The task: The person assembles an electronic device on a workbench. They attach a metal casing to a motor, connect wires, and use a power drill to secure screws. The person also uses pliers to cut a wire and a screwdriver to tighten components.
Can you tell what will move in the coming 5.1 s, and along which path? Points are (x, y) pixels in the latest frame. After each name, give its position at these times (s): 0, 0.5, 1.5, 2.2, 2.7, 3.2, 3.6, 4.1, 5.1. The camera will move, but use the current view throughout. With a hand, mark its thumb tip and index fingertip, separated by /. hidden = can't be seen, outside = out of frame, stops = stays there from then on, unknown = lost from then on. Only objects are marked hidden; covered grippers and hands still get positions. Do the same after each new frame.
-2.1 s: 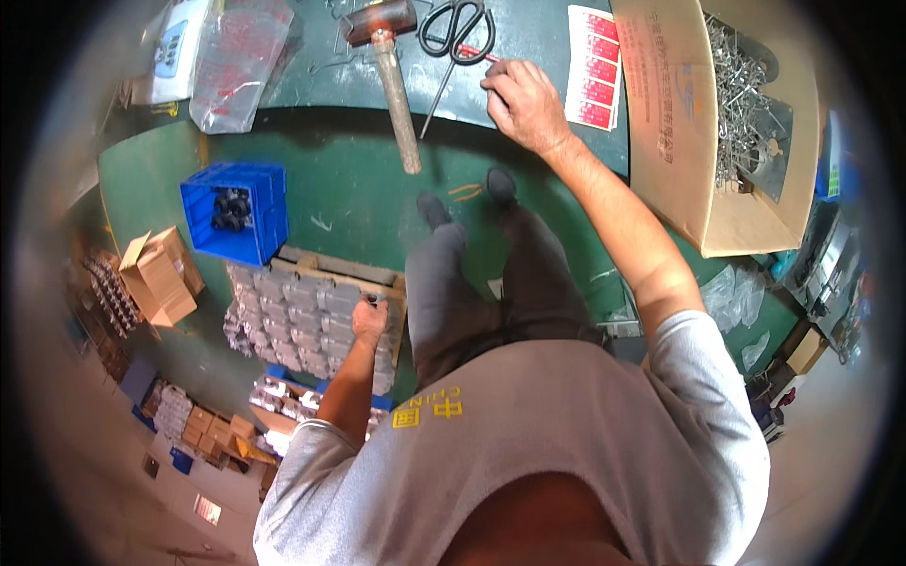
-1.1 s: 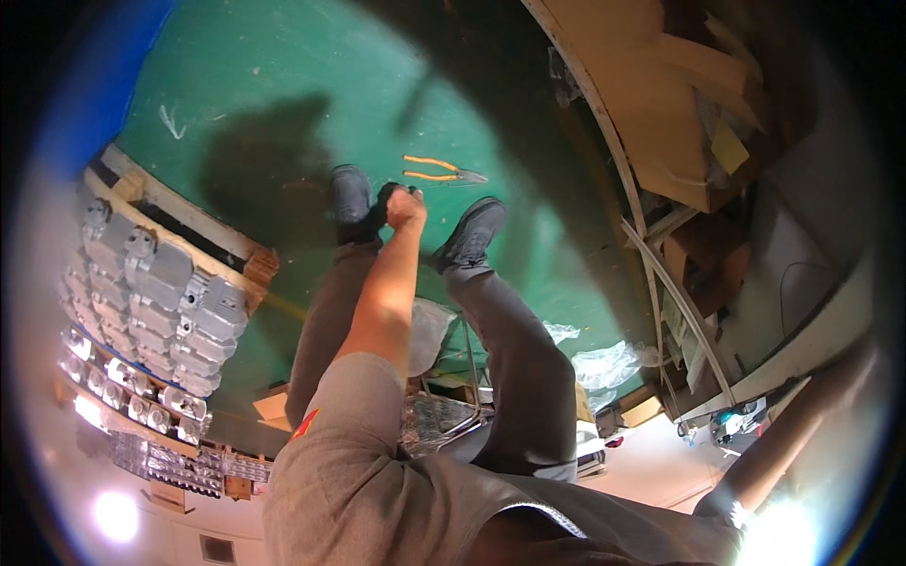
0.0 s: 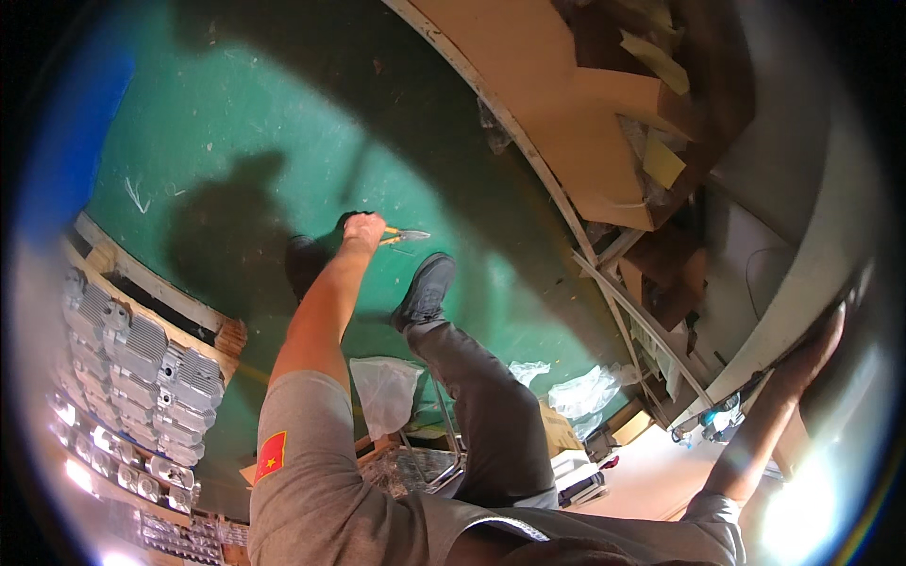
yellow-handled pliers: (401, 235) (346, 324) (856, 325) (856, 325) hidden hidden hidden hidden hidden
thin metal wire clip: (403, 252) (456, 275) (709, 398) (695, 495) (682, 490) (698, 464) (733, 443) (764, 407) (773, 391)
flat steel wrench tool: hidden hidden (724, 402) (724, 402) (717, 374) (716, 358) (745, 390) (773, 426) (731, 422)
left hand: (368, 232)/(370, 230) (331, 337)/(324, 342) (688, 416)/(683, 415) (703, 491)/(700, 490) (718, 369)/(724, 357) (718, 354)/(724, 343) (734, 358)/(740, 353) (790, 411)/(785, 408) (729, 421)/(723, 421)
right hand: (838, 313)/(845, 286) (816, 270)/(826, 266) (536, 529)/(536, 525) (687, 499)/(691, 497) (682, 492)/(681, 488) (697, 467)/(696, 462) (733, 447)/(733, 442) (765, 411)/(766, 405) (771, 394)/(771, 389)

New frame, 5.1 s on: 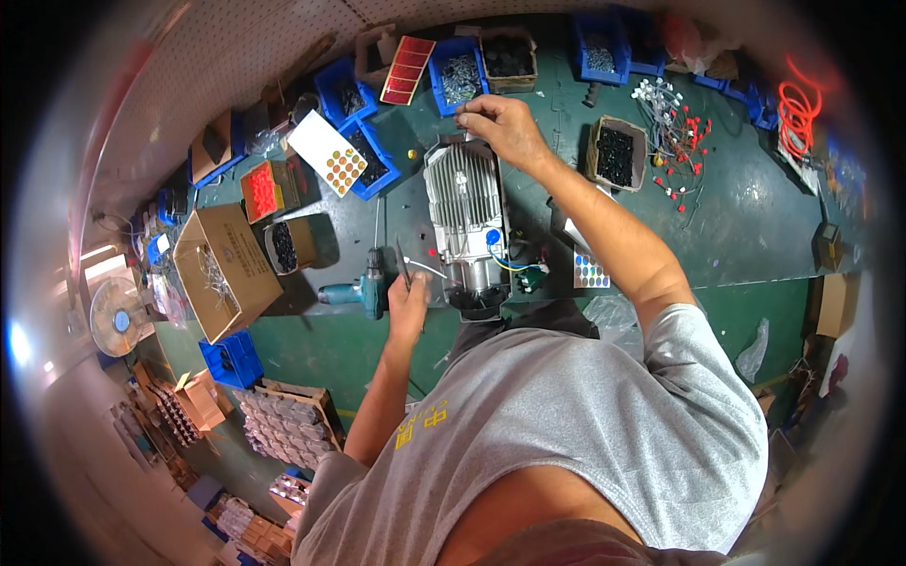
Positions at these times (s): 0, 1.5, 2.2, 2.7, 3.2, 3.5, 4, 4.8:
thin metal wire clip: (453, 117) (459, 174) hidden hidden hidden hidden hidden hidden
flat steel wrench tool: (405, 276) (441, 214) (459, 231) (460, 229) (464, 234) (462, 234) (455, 229) (454, 226)
left hand: (420, 273)/(427, 279) (457, 217)/(451, 210) (467, 237)/(457, 234) (469, 237)/(459, 232) (470, 242)/(464, 232) (468, 241)/(463, 231) (465, 239)/(462, 233) (465, 232)/(464, 228)
right hand: (464, 119)/(462, 115) (466, 199)/(460, 188) (490, 187)/(481, 173) (471, 182)/(468, 173) (478, 198)/(464, 181) (473, 234)/(471, 185) (469, 230)/(511, 176) (468, 213)/(500, 168)

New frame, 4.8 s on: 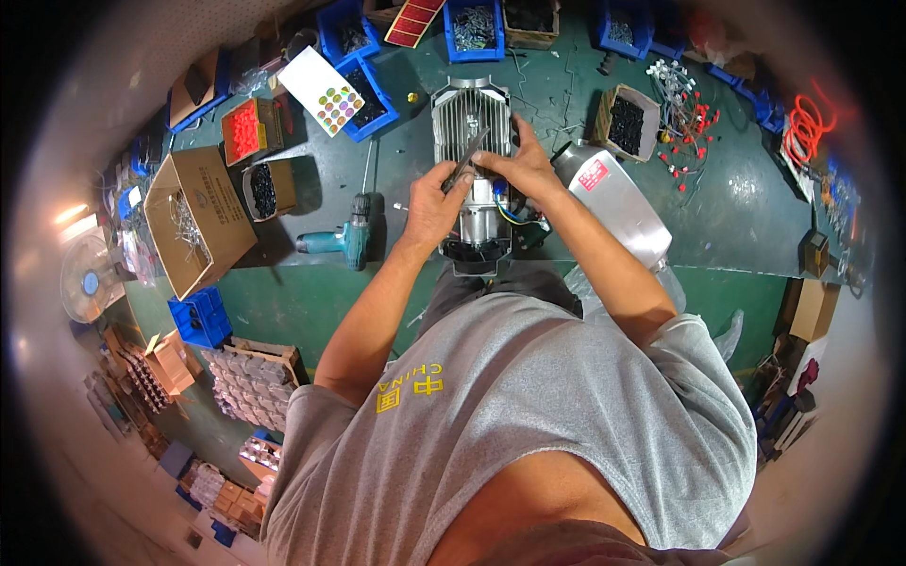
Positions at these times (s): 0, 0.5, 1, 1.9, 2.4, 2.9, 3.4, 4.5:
flat steel wrench tool: (457, 171) (440, 218) (472, 218) (440, 213) (441, 191) (447, 184) (453, 181) (463, 172)
left hand: (468, 180)/(467, 175) (445, 225)/(435, 217) (468, 225)/(459, 218) (439, 229)/(435, 212) (419, 210)/(433, 181) (418, 201)/(433, 177) (412, 200)/(441, 174) (427, 190)/(442, 170)

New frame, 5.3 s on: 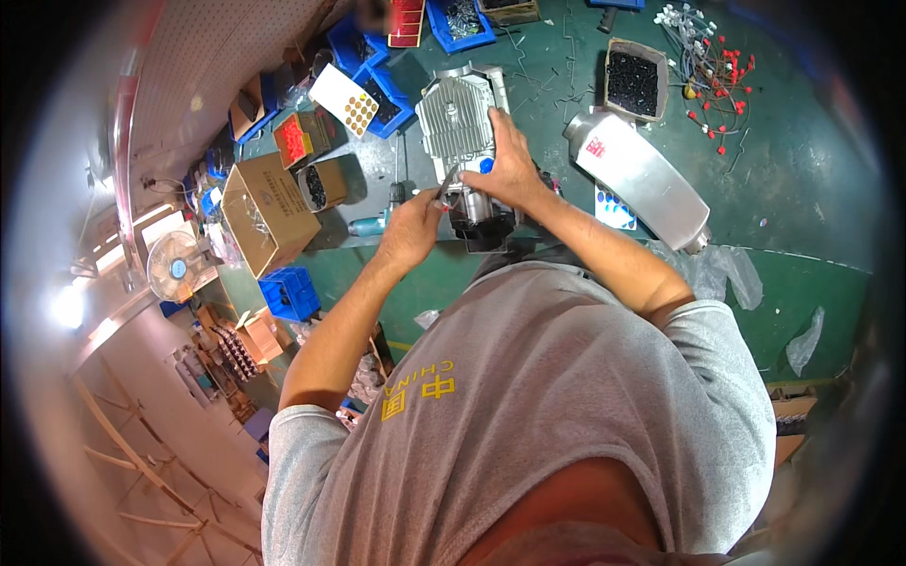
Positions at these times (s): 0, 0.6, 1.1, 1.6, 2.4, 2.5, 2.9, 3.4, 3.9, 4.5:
flat steel wrench tool: (442, 190) (431, 214) (445, 202) (422, 211) (379, 229) stops
black control module with green circuit board: hidden hidden hidden hidden (545, 208) (545, 208) (562, 208) (584, 217) (566, 228) (549, 222)
left hand: (438, 204)/(439, 192) (458, 197)/(458, 191) (461, 189)/(458, 185) (475, 202)/(461, 181) (430, 196)/(428, 190) (433, 194)/(431, 188) (428, 196)/(424, 183) (448, 198)/(456, 195) (437, 183)/(438, 181) (506, 217)/(512, 199)
right hand: (467, 174)/(498, 107) (484, 178)/(499, 128) (490, 174)/(498, 130) (501, 168)/(501, 141) (585, 205)/(586, 198) (587, 212)/(589, 205) (565, 209)/(588, 193) (581, 201)/(592, 190) (585, 206)/(576, 186) (567, 193)/(552, 175)

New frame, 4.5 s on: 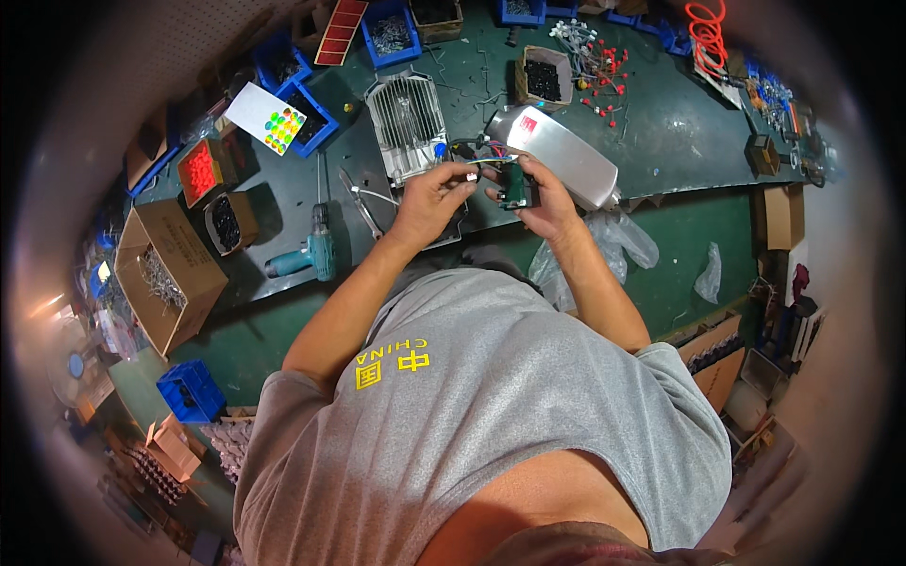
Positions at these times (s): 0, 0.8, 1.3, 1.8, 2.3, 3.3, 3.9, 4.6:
black control module with green circuit board: (514, 184) (502, 180) (497, 181) (495, 181) (497, 184) (499, 185) stops
left hand: (473, 188)/(474, 172) (481, 192)/(487, 177) (476, 191)/(481, 175) (478, 191)/(481, 175) (475, 192)/(482, 179) (480, 194)/(485, 180) (484, 196)/(489, 182) (483, 196)/(483, 195)
right hand: (526, 156)/(502, 149) (509, 143)/(498, 153) (498, 144)/(490, 155) (495, 143)/(492, 153) (497, 144)/(492, 157) (496, 148)/(493, 159) stops

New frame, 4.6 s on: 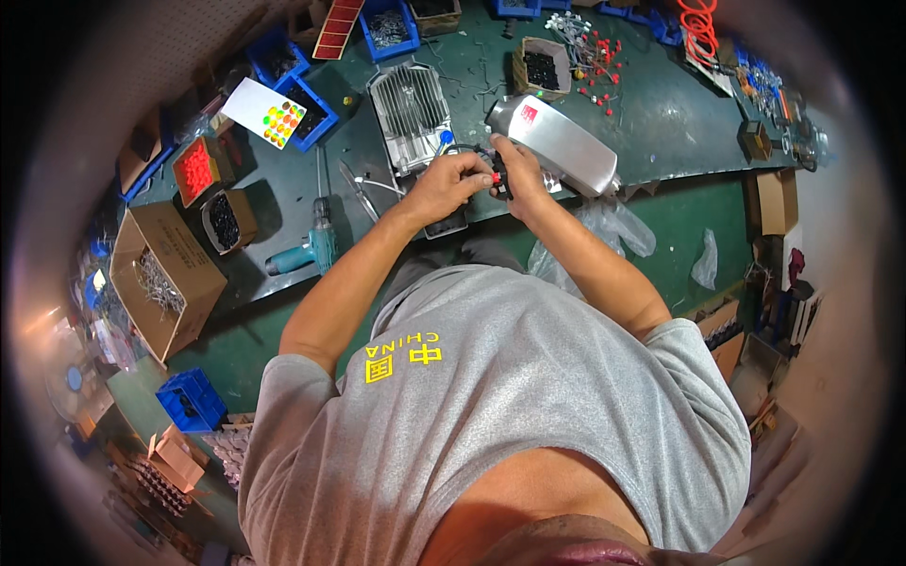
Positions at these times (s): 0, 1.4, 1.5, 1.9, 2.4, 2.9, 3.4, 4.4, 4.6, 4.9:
black control module with green circuit board: (501, 177) (497, 169) (496, 176) (491, 175) (476, 181) (477, 180) (478, 178) (460, 215) (461, 218) (461, 223)
left hand: (492, 181)/(491, 181) (472, 215)/(476, 207) (431, 196)/(433, 192) (372, 175)/(378, 165) (451, 189)/(448, 182) (455, 195)/(453, 182) (457, 194)/(452, 181) (452, 222)/(444, 224) (453, 225)/(444, 221) (450, 229)/(443, 215)
right hand: (495, 135)/(496, 149) (491, 197)/(485, 143) (489, 204)/(481, 153) (489, 202)/(478, 164) (476, 202)/(468, 168) (476, 205)/(467, 167) (476, 204)/(466, 166) (466, 239)/(445, 192) (467, 240)/(445, 193) (462, 199)/(445, 174)

